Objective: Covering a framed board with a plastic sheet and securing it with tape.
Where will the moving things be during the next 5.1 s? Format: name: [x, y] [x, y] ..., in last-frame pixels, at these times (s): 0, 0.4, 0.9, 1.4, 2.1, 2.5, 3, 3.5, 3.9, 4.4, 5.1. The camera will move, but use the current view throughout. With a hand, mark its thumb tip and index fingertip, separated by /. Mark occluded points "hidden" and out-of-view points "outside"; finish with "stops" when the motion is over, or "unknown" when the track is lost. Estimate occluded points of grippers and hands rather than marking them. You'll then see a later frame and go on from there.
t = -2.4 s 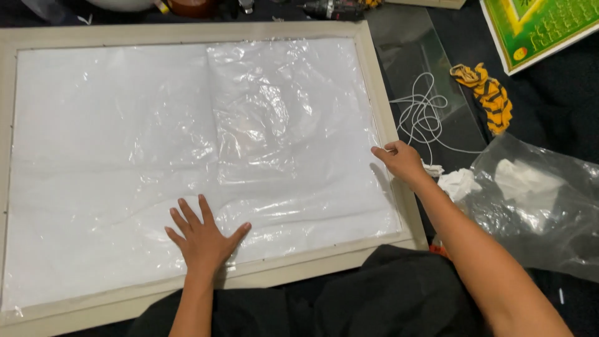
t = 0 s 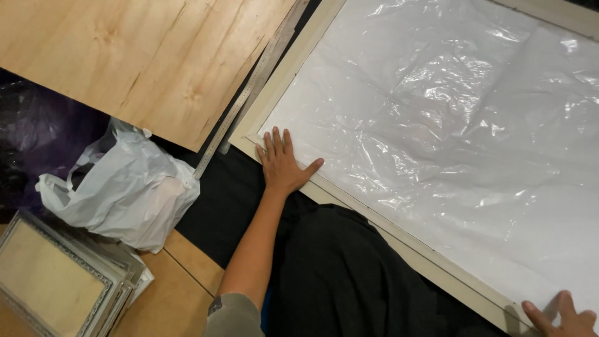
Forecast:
clear plastic cover sheet: [468, 131] [490, 127] [503, 139] [507, 154] [549, 155] outside outside outside outside stops
left hand: [322, 161]/[284, 131] [317, 154]/[279, 127] [344, 156]/[300, 129] [352, 154]/[308, 119] [458, 214]/[457, 170] [474, 226]/[478, 184] [471, 254]/[491, 224] [466, 242]/[479, 208] outside outside outside
right hand: [528, 301]/[564, 292] [511, 308]/[559, 291] [507, 304]/[554, 283] [509, 320]/[559, 284] outside outside outside outside outside outside outside

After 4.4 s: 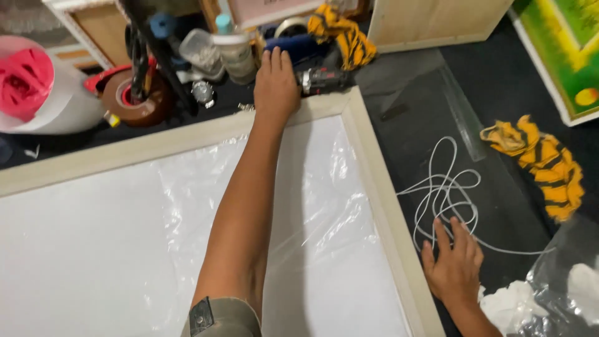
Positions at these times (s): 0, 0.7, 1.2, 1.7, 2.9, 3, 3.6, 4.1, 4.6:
blue tape dispenser: [298, 43] [288, 39] [294, 20] [367, 43] [461, 262] [457, 262] [477, 293] stops
yellow black-striped cloth: [342, 36] [342, 36] [342, 33] [433, 11] [494, 292] outside stops
left hand: [289, 80]/[283, 51] [270, 52]/[264, 37] [274, 42]/[277, 28] [355, 68]/[349, 5] [452, 234]/[477, 225] [452, 234]/[475, 223] outside outside outside
right hand: [426, 247]/[439, 222] [422, 246]/[433, 222] [412, 241]/[423, 221] [414, 247]/[437, 224] outside/[509, 318] outside [514, 316]/[502, 306] outside outside

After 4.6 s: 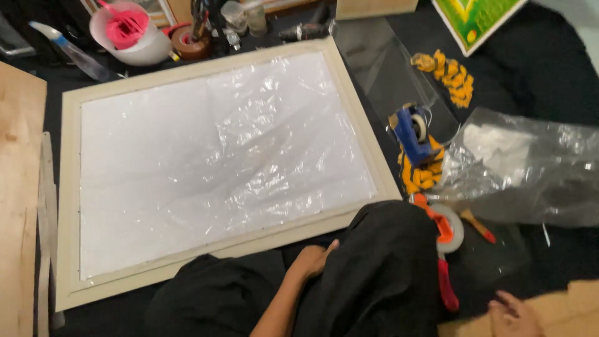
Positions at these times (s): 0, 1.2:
clear plastic cover sheet: [220, 159] [224, 140]
left hand: [336, 244]/[322, 266] [356, 209]/[348, 185]
right hand: [494, 306]/[501, 292] [365, 181]/[387, 149]

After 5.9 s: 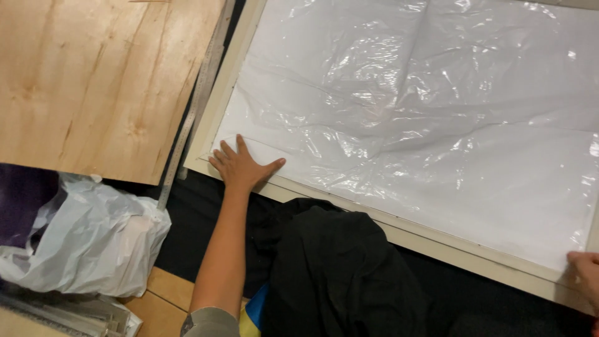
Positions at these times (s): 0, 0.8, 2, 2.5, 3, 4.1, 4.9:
clear plastic cover sheet: [407, 103] [388, 98] [387, 110] [382, 102] [386, 102] [400, 106] [393, 106]
left hand: [284, 161]/[236, 137] [257, 156]/[231, 162] [272, 162]/[222, 136] [268, 161]/[217, 135] [263, 165]/[214, 137] [533, 304]/[552, 254] [534, 296]/[556, 255]
right hand: [577, 254]/[574, 260] [556, 256]/[584, 233] unknown

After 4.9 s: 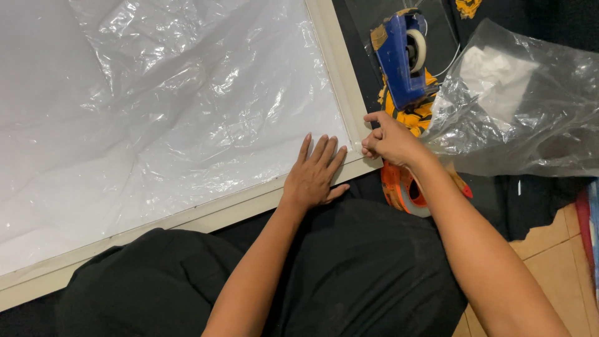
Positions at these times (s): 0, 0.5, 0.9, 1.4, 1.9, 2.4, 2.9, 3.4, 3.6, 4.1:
clear plastic cover sheet: [122, 98] [118, 100] [118, 97] [117, 90] [118, 86] [118, 85] [117, 86] [114, 88] [110, 88] [106, 103]
left hand: [348, 188]/[344, 148] [348, 185]/[341, 145] [348, 184]/[341, 143] [343, 140]/[340, 135] [342, 142]/[336, 137] [336, 141]/[335, 134] [343, 139]/[335, 132] [348, 151]/[332, 132] [357, 155]/[332, 137] [266, 159]/[259, 152]
right hand: [367, 142]/[365, 121] [353, 144]/[356, 127] [353, 144]/[360, 125] [351, 139]/[363, 130] [360, 140]/[370, 143] [360, 154]/[365, 161] [364, 131]/[371, 143] [405, 96]/[405, 108] [425, 75]/[432, 74] [406, 85]/[408, 90]

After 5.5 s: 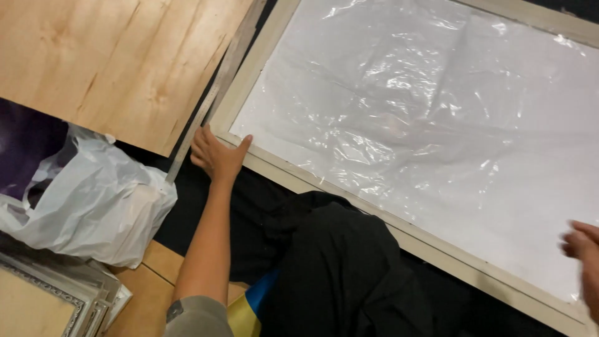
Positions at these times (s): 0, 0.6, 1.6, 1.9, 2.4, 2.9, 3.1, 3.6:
strip of clear tape: hidden [254, 151] [272, 134] [257, 139] [243, 139] [233, 130] [234, 131] hidden
left hand: [248, 137]/[208, 126] [239, 143]/[238, 146] [262, 155]/[264, 156] [254, 156]/[251, 156] [255, 170]/[250, 164] [213, 154]/[214, 156] [216, 151]/[211, 152] [234, 134]/[201, 122]
right hand: [539, 222]/[542, 210] [266, 161]/[281, 147] [276, 163]/[283, 139] [266, 173]/[272, 150] [259, 172]/[261, 150] [256, 136]/[248, 123] [251, 130]/[240, 123] [239, 127]/[237, 125]

